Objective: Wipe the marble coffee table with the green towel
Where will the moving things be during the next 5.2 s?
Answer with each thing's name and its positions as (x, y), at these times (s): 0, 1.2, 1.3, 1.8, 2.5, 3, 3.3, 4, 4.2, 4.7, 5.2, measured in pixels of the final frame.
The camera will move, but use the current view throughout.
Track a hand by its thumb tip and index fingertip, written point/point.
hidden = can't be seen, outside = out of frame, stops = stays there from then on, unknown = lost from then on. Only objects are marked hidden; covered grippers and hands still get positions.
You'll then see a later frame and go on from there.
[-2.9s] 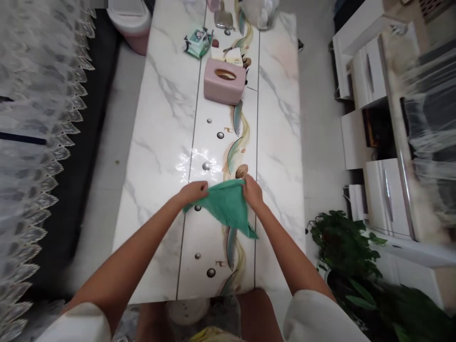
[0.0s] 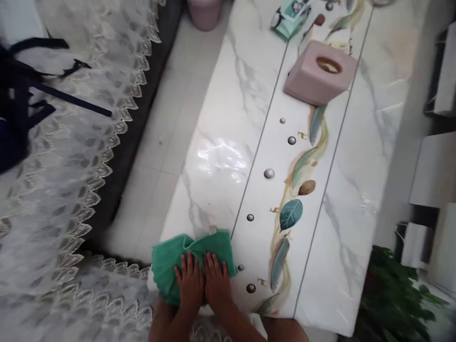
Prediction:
green towel: (195, 262) (275, 254) (274, 256) (319, 221) (265, 244) (288, 211) (307, 177) (291, 270) (324, 213) (324, 246) (311, 267)
left hand: (200, 266)/(201, 249) (266, 254)/(266, 241) (263, 247)/(263, 235) (298, 186)/(284, 178) (239, 282)/(242, 268) (294, 195)/(295, 180) (313, 174)/(313, 160) (289, 257)/(292, 243) (332, 205)/(339, 191) (325, 258)/(327, 238) (319, 253)/(321, 235)
right hand: (204, 268)/(199, 252) (303, 258)/(297, 247) (303, 252)/(302, 241) (406, 224)/(397, 228) (285, 291)/(285, 273) (302, 197)/(306, 183) (324, 171)/(326, 158) (301, 255)/(296, 237) (339, 203)/(341, 188) (331, 259)/(329, 241) (320, 254)/(320, 236)

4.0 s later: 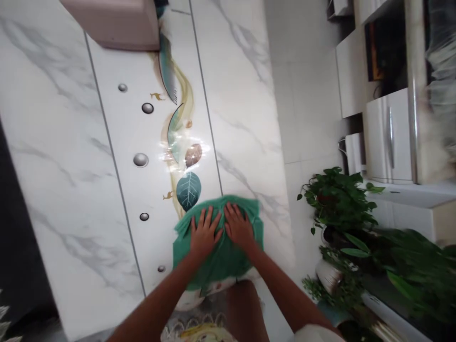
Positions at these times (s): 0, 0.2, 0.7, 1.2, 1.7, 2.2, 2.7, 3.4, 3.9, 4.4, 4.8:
green towel: (219, 241) (231, 171) (241, 203) (234, 229) (181, 133) (193, 255) (151, 150) (133, 245) (122, 242) outside (138, 256)
left hand: (218, 229)/(219, 214) (233, 160)/(234, 142) (243, 214)/(241, 194) (236, 213)/(236, 194) (180, 132)/(179, 115) (190, 258)/(195, 240) (137, 131)/(134, 114) (107, 256)/(121, 246) (53, 235)/(60, 233) outside (128, 299)/(135, 290)
right hand: (227, 222)/(219, 206) (239, 154)/(236, 138) (252, 212)/(246, 195) (243, 211)/(238, 195) (183, 130)/(184, 112) (193, 255)/(188, 236) (141, 122)/(142, 107) (140, 270)/(134, 259) (146, 208)/(152, 213) outside (175, 266)/(174, 253)

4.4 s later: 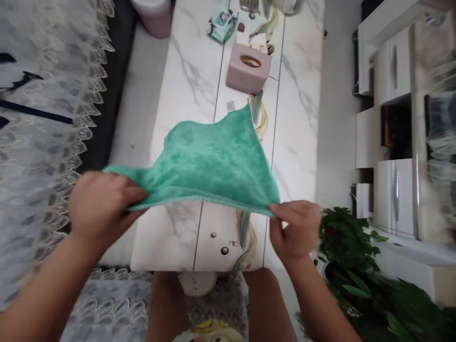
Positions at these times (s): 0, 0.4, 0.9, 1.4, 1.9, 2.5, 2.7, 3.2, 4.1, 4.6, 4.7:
green towel: (210, 166) (196, 221) (193, 195) (194, 151) (181, 183) (180, 220) (182, 217) (213, 148) (220, 202) (217, 241) (220, 235)
left hand: (152, 194)/(145, 197) (184, 251)/(187, 247) (196, 175)/(194, 163) (195, 135)/(194, 122) (177, 184)/(175, 172) (177, 222)/(178, 208) (182, 202)/(182, 188) (213, 130)/(210, 114) (222, 206)/(224, 192) (221, 227)/(223, 215) (226, 213)/(226, 201)
right hand: (268, 209)/(260, 206) (227, 235)/(225, 226) (201, 182)/(200, 167) (200, 138)/(199, 124) (181, 184)/(177, 170) (182, 226)/(177, 212) (188, 207)/(184, 193) (223, 133)/(222, 120) (226, 209)/(225, 194) (228, 239)/(226, 226) (232, 226)/(231, 213)

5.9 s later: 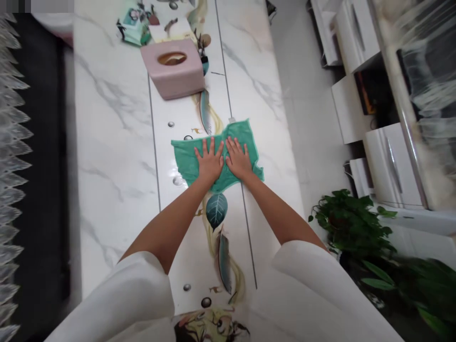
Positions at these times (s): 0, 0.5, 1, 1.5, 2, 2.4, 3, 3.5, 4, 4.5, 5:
green towel: (217, 160) (229, 230) (233, 270) (242, 214) (243, 214) (241, 208) (245, 170) (253, 164) (263, 191) (268, 240) (267, 274)
left hand: (222, 157)/(222, 142) (231, 235)/(234, 217) (235, 254)/(240, 237) (245, 180)/(246, 164) (236, 187)/(231, 185) (227, 174)/(224, 163) (248, 154)/(247, 138) (259, 161)/(259, 146) (272, 202)/(272, 183) (275, 257)/(277, 236) (267, 291)/(267, 269)
right hand: (228, 155)/(226, 141) (238, 235)/(234, 216) (245, 254)/(241, 237) (249, 190)/(246, 174) (248, 190)/(245, 173) (248, 189)/(245, 173) (257, 156)/(256, 142) (270, 163)/(270, 150) (277, 199)/(279, 186) (278, 252)/(277, 235) (273, 273)/(272, 254)

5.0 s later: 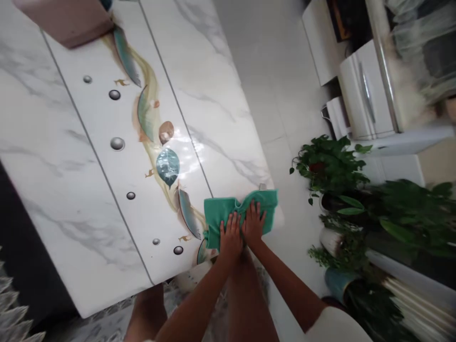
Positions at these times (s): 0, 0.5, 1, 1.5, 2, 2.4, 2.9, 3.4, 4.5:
green towel: (239, 219) (192, 190) (75, 183) (93, 172) (232, 157) (234, 163) (95, 174) (104, 168) (67, 137)
left hand: (239, 232)/(239, 215) (184, 193)/(181, 177) (76, 206)/(50, 207) (105, 184)/(84, 175) (231, 167)/(230, 150) (127, 193)/(116, 185) (73, 225)/(52, 233) (76, 225)/(57, 231) (71, 226)/(54, 231)
right hand: (244, 217)/(243, 202) (188, 177)/(187, 160) (52, 191)/(33, 182) (88, 168)/(73, 158) (235, 150)/(232, 136) (231, 152)/(238, 140) (60, 187)/(60, 169) (109, 179)/(115, 168) (49, 180)/(68, 159)

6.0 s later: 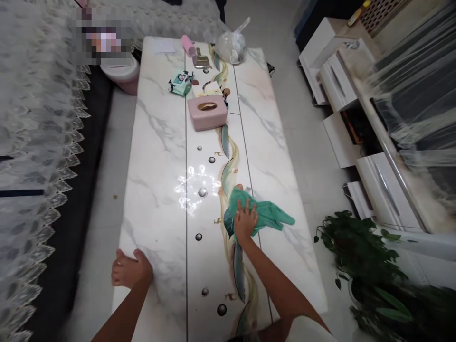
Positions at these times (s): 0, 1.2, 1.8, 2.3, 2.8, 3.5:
green towel: (251, 213) (216, 219) (210, 234) outside outside outside
right hand: (237, 212)/(237, 201) (198, 221)/(194, 212) (220, 239)/(219, 232) outside outside outside

